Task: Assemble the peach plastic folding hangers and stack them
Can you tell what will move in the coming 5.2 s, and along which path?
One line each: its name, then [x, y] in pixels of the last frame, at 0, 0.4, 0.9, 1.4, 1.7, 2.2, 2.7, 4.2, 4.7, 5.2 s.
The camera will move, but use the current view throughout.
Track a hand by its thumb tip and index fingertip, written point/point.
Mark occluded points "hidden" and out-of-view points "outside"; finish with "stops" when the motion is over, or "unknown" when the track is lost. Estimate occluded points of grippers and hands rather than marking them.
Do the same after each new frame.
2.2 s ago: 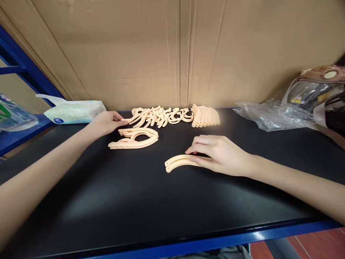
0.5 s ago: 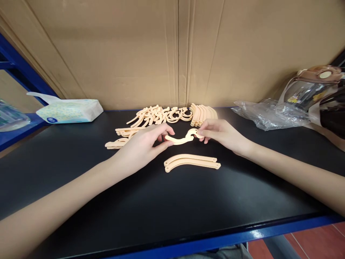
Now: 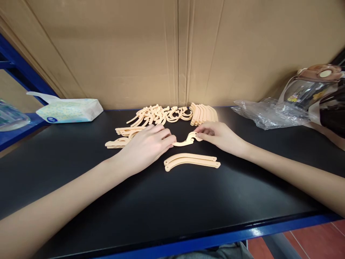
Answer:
left hand: [174, 143]/[171, 145] [172, 144]/[176, 144] [174, 148]/[178, 143] [178, 151]/[179, 142] [177, 151]/[178, 142] [168, 126]/[167, 122] [176, 116]/[174, 118] [176, 150]/[179, 149] [174, 148]/[172, 146] [175, 148]/[180, 144]
right hand: [196, 135]/[194, 136] [197, 134]/[195, 135] [197, 136]/[195, 134] [197, 136]/[195, 135] [197, 136]/[194, 135] [198, 134]/[196, 131] [200, 131]/[197, 131] [194, 139]/[186, 133] [190, 148]/[189, 144] [192, 139]/[194, 150]

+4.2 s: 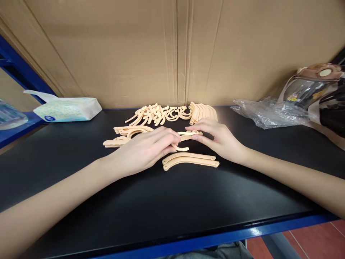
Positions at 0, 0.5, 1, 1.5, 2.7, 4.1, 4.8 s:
long peach hanger arm: [190, 160] [190, 160] [190, 160] [190, 160] [156, 162] [178, 149] [181, 150]
peach hanger hook: [180, 135] [179, 135] [186, 134] [197, 127] [198, 127] [200, 125] [197, 127]
left hand: [174, 150]/[177, 148] [173, 147]/[171, 146] [174, 147]/[179, 143] [175, 156]/[166, 157] [168, 121]/[170, 133] [177, 153]/[176, 157] [179, 152]/[182, 150]
right hand: [193, 138]/[185, 132] [189, 148]/[188, 143] [190, 139]/[192, 149] [195, 138]/[198, 142] [194, 140]/[197, 144] [195, 135]/[197, 136] [192, 138]/[194, 135]

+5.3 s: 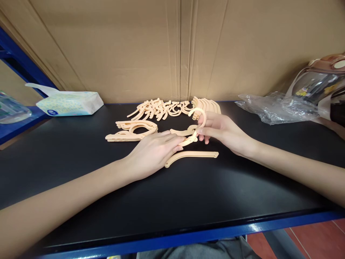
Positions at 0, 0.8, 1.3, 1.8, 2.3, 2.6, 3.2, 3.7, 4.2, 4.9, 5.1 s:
long peach hanger arm: [184, 144] [183, 145] [183, 144] [183, 144] [174, 144] [160, 158] [154, 159] [154, 161] [155, 162] [165, 158] [166, 158]
long peach hanger arm: [192, 154] [192, 154] [192, 154] [192, 154] [184, 156] [184, 155] [190, 145] [193, 144] [189, 149] stops
peach hanger hook: [204, 120] [204, 120] [203, 121] [202, 122] [190, 120] [186, 122] [178, 124] [182, 127] [183, 127] [186, 129] [187, 130]
left hand: [182, 146]/[183, 144] [180, 147]/[184, 141] [181, 147]/[188, 136] [180, 146]/[189, 138] [180, 145]/[182, 139] [182, 141]/[181, 147] [178, 135]/[181, 140] [180, 139]/[182, 144] [182, 144]/[185, 148] [184, 146]/[178, 163] [183, 146]/[177, 163]
right hand: [193, 130]/[200, 127] [197, 132]/[194, 109] [196, 133]/[192, 107] [195, 134]/[190, 110] [187, 152]/[184, 138] [189, 154]/[185, 154] [191, 149]/[198, 151] [190, 149]/[195, 146] [191, 155]/[193, 151] [192, 155]/[196, 155] [192, 156]/[195, 155]

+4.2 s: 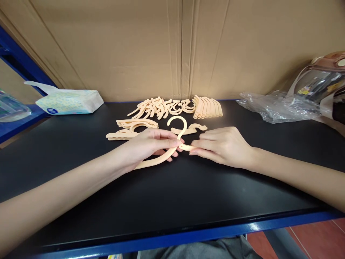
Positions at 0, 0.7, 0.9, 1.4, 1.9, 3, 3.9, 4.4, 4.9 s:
long peach hanger arm: [156, 161] [167, 156] [167, 156] [125, 153] [129, 148] [196, 154] [208, 144] [207, 144] [196, 144]
long peach hanger arm: [190, 148] [192, 149] [192, 150] [193, 151] [199, 140] [194, 117] [202, 123] [202, 125] [206, 125]
peach hanger hook: [184, 126] [188, 128] [189, 128] [192, 130] [194, 132] [194, 127] [207, 129] stops
small notched peach hanger extension: [190, 130] [190, 130] [190, 130] [190, 130] [190, 130] [190, 130] [181, 141] [180, 148] [177, 147]
small notched peach hanger extension: [190, 132] [190, 132] [190, 132] [190, 132] [190, 132] [190, 132] [191, 136] [188, 138] [185, 139]
left hand: [184, 143]/[186, 146] [185, 144]/[179, 161] [185, 145]/[178, 162] [183, 150]/[173, 162] [190, 155]/[167, 159] [186, 157]/[188, 154] [182, 153]/[173, 148] [186, 151]/[187, 140] [183, 148]/[185, 140]
right hand: [192, 153]/[194, 149] [193, 154]/[197, 154] [194, 154]/[196, 154] [194, 155]/[199, 155] [201, 137]/[201, 136] [209, 131]/[204, 131] [221, 127]/[215, 133] [219, 128]/[214, 133] [199, 146]/[206, 146]

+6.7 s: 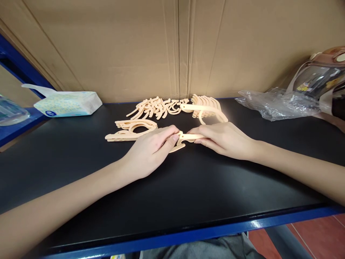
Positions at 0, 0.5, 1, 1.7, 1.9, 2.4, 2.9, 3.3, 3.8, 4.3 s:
long peach hanger arm: [195, 137] [193, 140] [191, 143] [191, 143] [191, 143] [192, 143] [191, 144] [191, 143] [193, 141] [198, 145]
long peach hanger arm: [205, 109] [202, 112] [201, 115] [201, 116] [201, 119] [201, 118] [200, 116] [201, 114] [202, 113] [210, 113]
peach hanger hook: [201, 118] [199, 121] [197, 123] [197, 124] [196, 126] [196, 126] [195, 124] [196, 122] [197, 122] [207, 122]
small notched peach hanger extension: [178, 134] [175, 140] [175, 143] [175, 145] [176, 145] [175, 146] [175, 147] [175, 145] [175, 144] [183, 149]
left hand: [179, 135]/[177, 145] [182, 145]/[169, 146] [179, 145]/[168, 144] [180, 146]/[168, 145] [180, 145]/[167, 145] [177, 144]/[167, 145] [177, 145]/[167, 148] [178, 147]/[168, 151] [180, 147]/[168, 151] [182, 150]/[176, 152]
right hand: [197, 140]/[189, 137] [195, 144]/[194, 140] [196, 147]/[188, 140] [196, 147]/[187, 141] [195, 147]/[185, 142] [195, 147]/[184, 141] [195, 148]/[184, 141] [196, 146]/[186, 140] [196, 143]/[189, 139] [190, 149]/[194, 149]

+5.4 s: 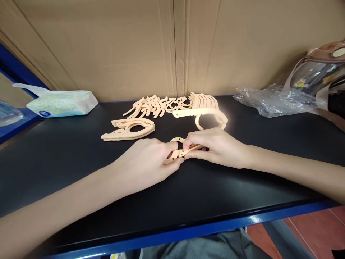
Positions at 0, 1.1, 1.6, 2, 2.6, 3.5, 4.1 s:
long peach hanger arm: [194, 148] [192, 140] [191, 138] [191, 140] [191, 140] [190, 143] [191, 146]
long peach hanger arm: [201, 111] [197, 114] [198, 113] [198, 111] [199, 111] [199, 112] [196, 119]
peach hanger hook: [197, 121] [192, 121] [194, 121] [194, 121] [194, 120] [194, 122] [192, 127]
small notched peach hanger extension: [175, 154] [164, 137] [165, 138] [167, 142] [166, 141] [170, 144] [173, 150]
left hand: [178, 157]/[172, 159] [179, 140]/[169, 147] [184, 149]/[159, 147] [182, 147]/[160, 151] [181, 146]/[160, 149] [178, 147]/[162, 151] [179, 150]/[164, 147]
right hand: [186, 155]/[187, 154] [192, 146]/[195, 145] [191, 144]/[192, 140] [190, 146]/[193, 141] [190, 145]/[192, 140] [191, 147]/[194, 141] [191, 150]/[195, 149]

